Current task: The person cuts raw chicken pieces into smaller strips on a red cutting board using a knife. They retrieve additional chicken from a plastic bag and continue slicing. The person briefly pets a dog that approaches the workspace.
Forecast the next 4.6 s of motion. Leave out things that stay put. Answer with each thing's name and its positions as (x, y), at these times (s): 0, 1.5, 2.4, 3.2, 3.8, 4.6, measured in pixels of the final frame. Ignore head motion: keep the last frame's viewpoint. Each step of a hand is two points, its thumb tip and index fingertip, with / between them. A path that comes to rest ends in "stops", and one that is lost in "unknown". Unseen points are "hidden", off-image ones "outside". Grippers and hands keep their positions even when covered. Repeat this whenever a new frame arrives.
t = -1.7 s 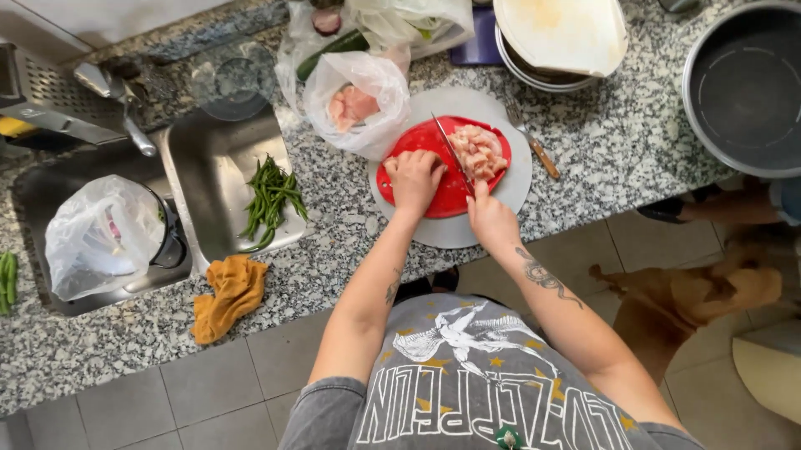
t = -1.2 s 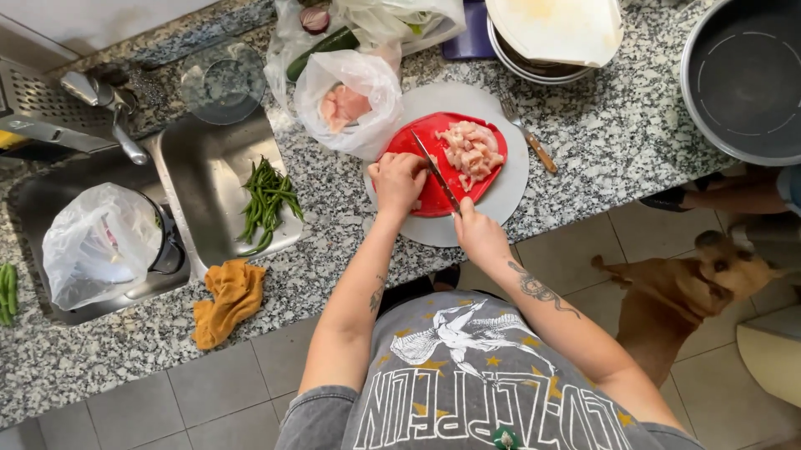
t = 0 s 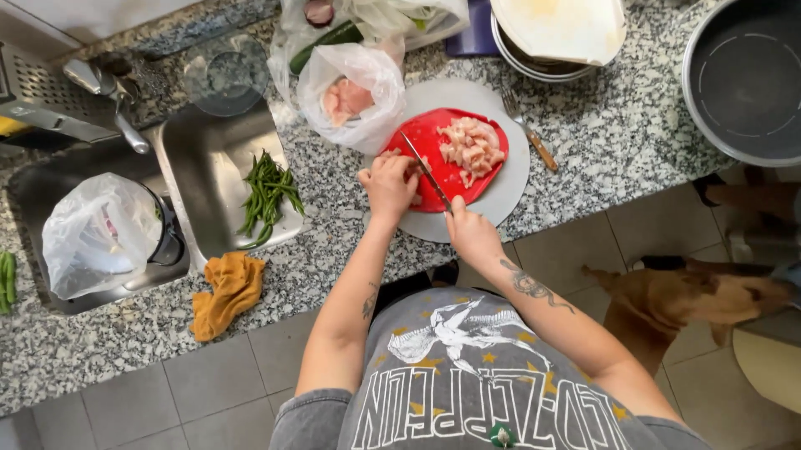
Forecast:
kitchen knife with dark handle: (428, 172) (426, 170) (461, 171) (488, 182) (483, 181) (476, 171)
left hand: (416, 173)/(413, 162) (419, 176)/(418, 166) (404, 167)/(406, 147) (418, 151)/(415, 145) (451, 151)/(458, 133) (412, 169)/(417, 158)
right hand: (449, 216)/(457, 210) (445, 211)/(453, 207) (474, 219)/(482, 211) (501, 230)/(513, 222) (499, 228)/(509, 225) (495, 213)/(504, 209)

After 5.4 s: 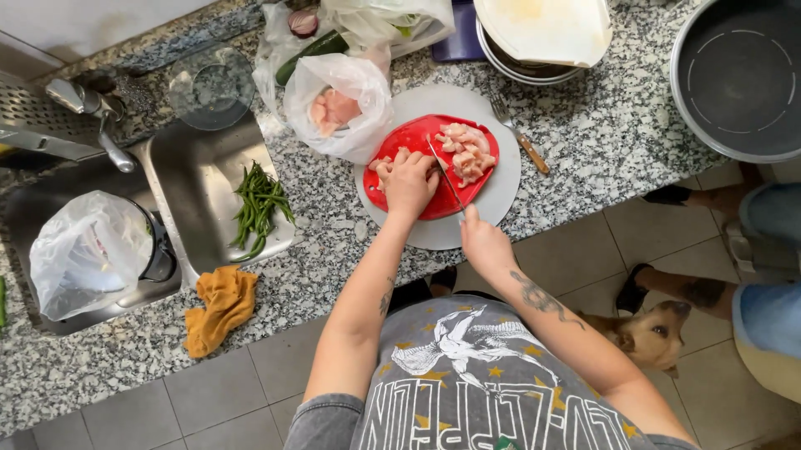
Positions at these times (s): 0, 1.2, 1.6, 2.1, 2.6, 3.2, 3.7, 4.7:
kitchen knife with dark handle: (447, 176) (452, 189) (442, 187) (452, 167) (431, 179) (475, 170) (486, 193) (492, 181)
left hand: (435, 172)/(433, 166) (434, 198)/(430, 183) (433, 187)/(431, 181) (434, 182)/(428, 167) (419, 179)/(417, 174) (451, 172)/(450, 162) (439, 160)/(442, 152) (442, 158)/(444, 150)
right hand: (464, 225)/(470, 222) (469, 235)/(480, 233) (458, 233)/(467, 229) (468, 213)/(477, 207) (449, 225)/(458, 220) (490, 215)/(499, 217) (503, 240)/(514, 236) (506, 231)/(518, 227)

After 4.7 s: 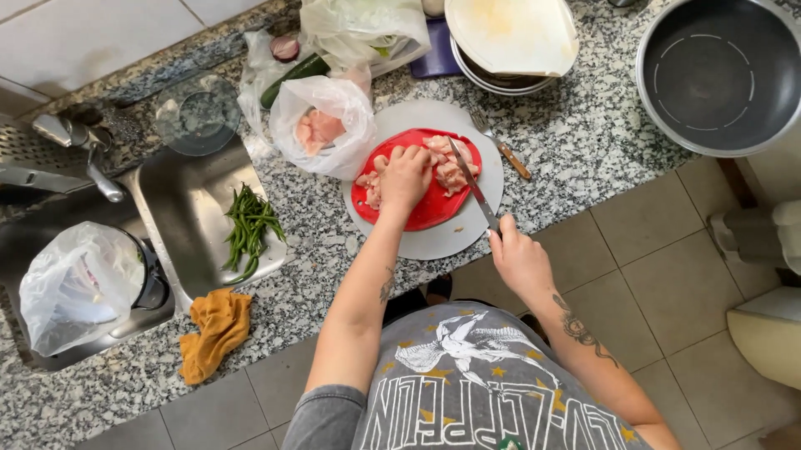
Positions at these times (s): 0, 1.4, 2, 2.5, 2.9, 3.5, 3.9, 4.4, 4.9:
kitchen knife with dark handle: (474, 189) (420, 175) (401, 147) (421, 175) (414, 179) (408, 171) (419, 188) (418, 183) (448, 156)
left hand: (426, 169)/(427, 161) (405, 172)/(400, 161) (408, 176)/(406, 168) (406, 178)/(405, 171) (403, 178)/(399, 173) (404, 178)/(398, 171) (404, 175)/(397, 169) (401, 175)/(396, 167) (417, 169)/(415, 152)
right hand: (491, 237)/(503, 232) (439, 216)/(446, 207) (417, 187)/(426, 180) (437, 217)/(448, 209) (433, 221)/(442, 215) (426, 215)/(435, 207) (439, 230)/(447, 222) (437, 225)/(447, 220) (457, 199)/(468, 199)

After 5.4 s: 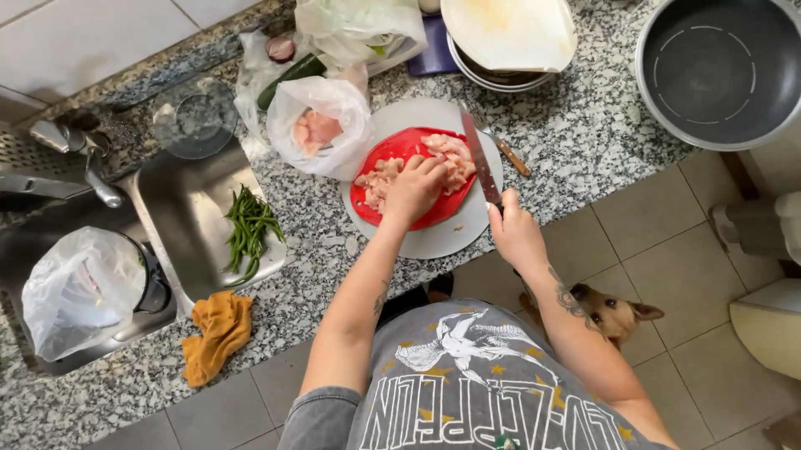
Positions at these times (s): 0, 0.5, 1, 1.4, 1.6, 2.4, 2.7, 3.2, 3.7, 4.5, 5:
kitchen knife with dark handle: (483, 166) (459, 191) (470, 184) (477, 179) (470, 184) (432, 183) (425, 174) (421, 176) (423, 168) (408, 166) (472, 152)
left hand: (440, 181)/(444, 172) (424, 189)/(423, 172) (413, 186)/(412, 161) (440, 189)/(442, 177) (441, 187)/(443, 176) (421, 183)/(419, 174) (415, 177)/(411, 169) (414, 175)/(407, 170) (415, 191)/(407, 166) (411, 189)/(405, 177) (441, 176)/(443, 164)
right hand: (491, 207)/(499, 206) (478, 236)/(489, 231) (484, 231)/(495, 225) (488, 227)/(499, 221) (483, 229)/(494, 223) (450, 227)/(457, 221) (442, 217)/(451, 208) (442, 219)/(451, 211) (443, 211)/(452, 205) (427, 214)/(437, 202) (483, 203)/(495, 200)

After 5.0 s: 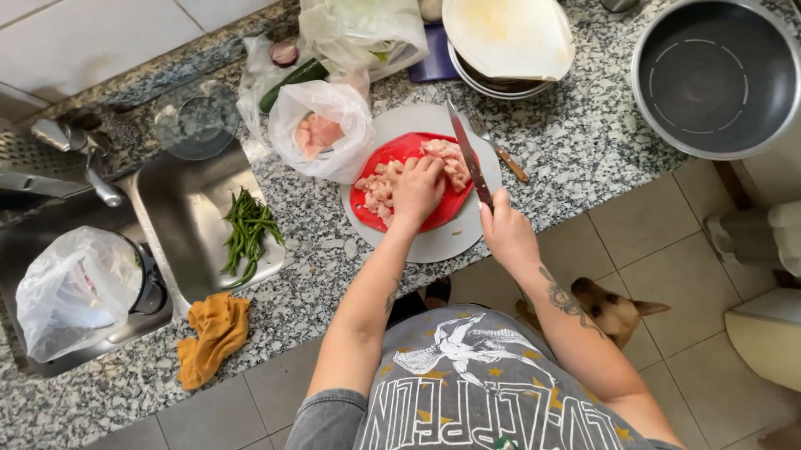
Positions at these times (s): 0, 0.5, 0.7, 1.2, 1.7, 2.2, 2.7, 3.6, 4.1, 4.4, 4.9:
kitchen knife with dark handle: (471, 157) (493, 176) (488, 177) (478, 183) (442, 185) (437, 174) (420, 167) (423, 189) (428, 190) (454, 191) (457, 192)
left hand: (440, 181)/(442, 170) (432, 181)/(445, 168) (437, 186)/(443, 176) (426, 189)/(422, 172) (427, 179)/(421, 173) (425, 183)/(413, 168) (423, 184)/(415, 175) (416, 194)/(412, 186) (412, 184)/(402, 171) (408, 179)/(405, 172) (398, 168)/(397, 154)
right hand: (482, 208)/(493, 206) (501, 224)/(514, 220) (497, 225)/(508, 222) (487, 227)/(498, 225) (462, 229)/(470, 225) (450, 218)/(462, 212) (437, 210)/(446, 204) (438, 226)/(447, 218) (447, 227)/(458, 220) (475, 234)/(487, 230) (476, 234)/(485, 235)

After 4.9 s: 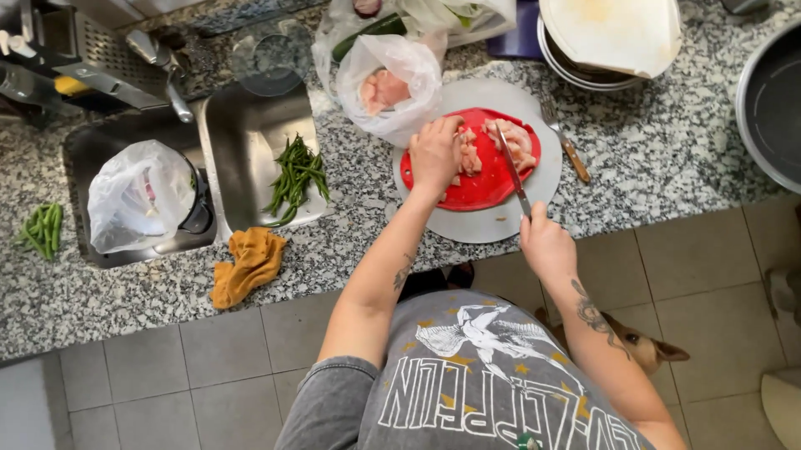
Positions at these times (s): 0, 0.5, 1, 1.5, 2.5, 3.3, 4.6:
kitchen knife with dark handle: (514, 174) (547, 176) (554, 181) (507, 178) (499, 177) (530, 176) (532, 203)
cut raw chicken pieces: (456, 151) (446, 152) (442, 154) (444, 152) (439, 150) (438, 160) (442, 158)
left hand: (459, 139)/(462, 124) (487, 183)/(489, 166) (489, 155)/(490, 146) (487, 159)/(482, 152) (476, 151)/(474, 145) (495, 153)/(492, 137) (493, 143)/(500, 134)
right hand: (524, 221)/(534, 224) (549, 226)/(562, 225) (554, 236)/(566, 236) (516, 223)/(527, 222) (507, 223)/(518, 221) (534, 220)/(541, 226) (542, 251)/(551, 250)

